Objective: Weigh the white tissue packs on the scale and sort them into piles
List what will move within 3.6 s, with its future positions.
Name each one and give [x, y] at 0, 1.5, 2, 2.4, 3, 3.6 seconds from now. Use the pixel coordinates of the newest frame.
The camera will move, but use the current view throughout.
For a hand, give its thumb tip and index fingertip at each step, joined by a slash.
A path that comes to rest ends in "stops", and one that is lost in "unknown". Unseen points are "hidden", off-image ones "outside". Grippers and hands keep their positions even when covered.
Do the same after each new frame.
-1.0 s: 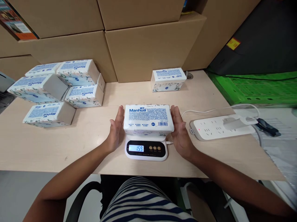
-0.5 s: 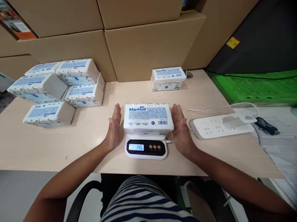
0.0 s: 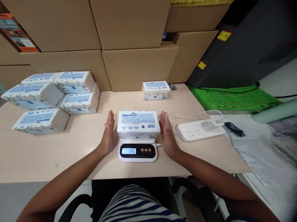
white Manhua tissue pack: [138, 123] [152, 77] [144, 85] stops
white Manhua tissue pack: [41, 121] [41, 121] [41, 121] [41, 121] [41, 121] [43, 131]
left hand: [103, 124]/[109, 110] [144, 71]/[150, 74] [118, 86]/[120, 84] [49, 141]/[61, 127] outside/[1, 123] outside/[14, 123]
right hand: [164, 125]/[165, 111] [161, 84]/[159, 73] [153, 87]/[150, 76] [114, 114]/[109, 104] [52, 125]/[80, 115] [53, 125]/[77, 118]

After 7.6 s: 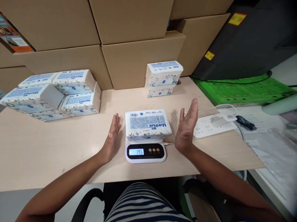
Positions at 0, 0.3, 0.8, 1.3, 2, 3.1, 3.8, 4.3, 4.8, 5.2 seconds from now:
white Manhua tissue pack: [148, 125] [148, 125] [153, 115] [161, 95] [163, 96] stops
white Manhua tissue pack: [32, 98] [32, 98] [32, 98] [32, 98] [32, 98] [26, 107] hidden [150, 147] [139, 116] [140, 119]
left hand: [107, 132]/[115, 115] [105, 132]/[111, 114] [124, 138]/[127, 102] [124, 88]/[127, 89] [117, 97]/[120, 95] unknown
right hand: [185, 134]/[197, 102] [184, 122]/[180, 106] [185, 139]/[179, 100] [163, 104]/[160, 94] [164, 108]/[157, 96] [36, 108]/[72, 97] unknown

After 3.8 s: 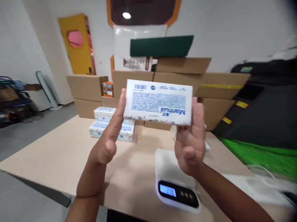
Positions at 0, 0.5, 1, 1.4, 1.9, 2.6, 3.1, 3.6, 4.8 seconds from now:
white Manhua tissue pack: [158, 103] [188, 186] [175, 150] [176, 153] [177, 154] [178, 161] [184, 176] stops
white digital scale: [175, 180] [175, 180] [175, 180] [175, 180] [175, 180] [182, 187] [193, 209] [188, 197] [188, 197]
left hand: [104, 141]/[125, 92] [165, 161]/[157, 150] [157, 139]/[162, 137] [160, 153]/[162, 145] [158, 151]/[162, 144] [162, 153]/[168, 148] [153, 155]/[153, 149] [156, 157]/[153, 147] [159, 156]/[157, 146]
right hand: [183, 149]/[198, 101] [203, 190]/[203, 158] [192, 164]/[193, 144] [194, 164]/[190, 143] [196, 164]/[196, 145] [206, 171]/[195, 154] [231, 174]/[206, 150] [245, 168]/[209, 150] [240, 165]/[212, 150]

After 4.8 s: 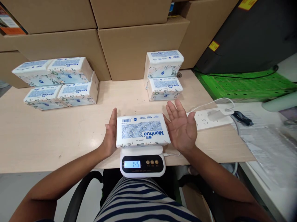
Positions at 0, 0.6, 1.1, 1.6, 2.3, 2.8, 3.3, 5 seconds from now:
white Manhua tissue pack: [142, 131] [140, 131] [155, 102] [167, 78] stops
white Manhua tissue pack: [45, 97] [45, 97] [45, 97] [45, 97] [45, 97] [48, 107] [44, 108] outside
left hand: [106, 121]/[115, 107] [111, 149]/[111, 122] [141, 71]/[141, 70] [120, 85]/[127, 81] [27, 105]/[25, 100] [21, 111]/[18, 110] [23, 109]/[26, 107] outside
right hand: [195, 107]/[174, 95] [168, 141]/[167, 117] unknown

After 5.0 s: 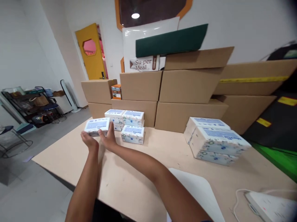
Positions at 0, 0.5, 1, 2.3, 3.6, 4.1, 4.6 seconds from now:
white Manhua tissue pack: [97, 126] [186, 173] hidden [206, 184] [203, 183] [203, 183] [207, 185]
right hand: [98, 128]/[111, 121] [215, 189]/[237, 160] outside/[240, 177] outside/[245, 173] [270, 210]/[255, 165] [278, 204]/[256, 161] outside/[247, 188]

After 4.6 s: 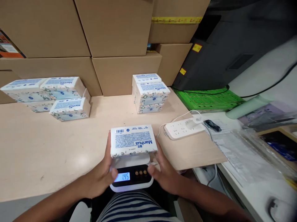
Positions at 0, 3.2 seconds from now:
white Manhua tissue pack: [133, 141] [148, 121]
white Manhua tissue pack: [70, 109] [115, 134]
left hand: [110, 170]/[108, 132] [45, 179]/[84, 141]
right hand: [152, 165]/[156, 131] [143, 139]/[136, 122]

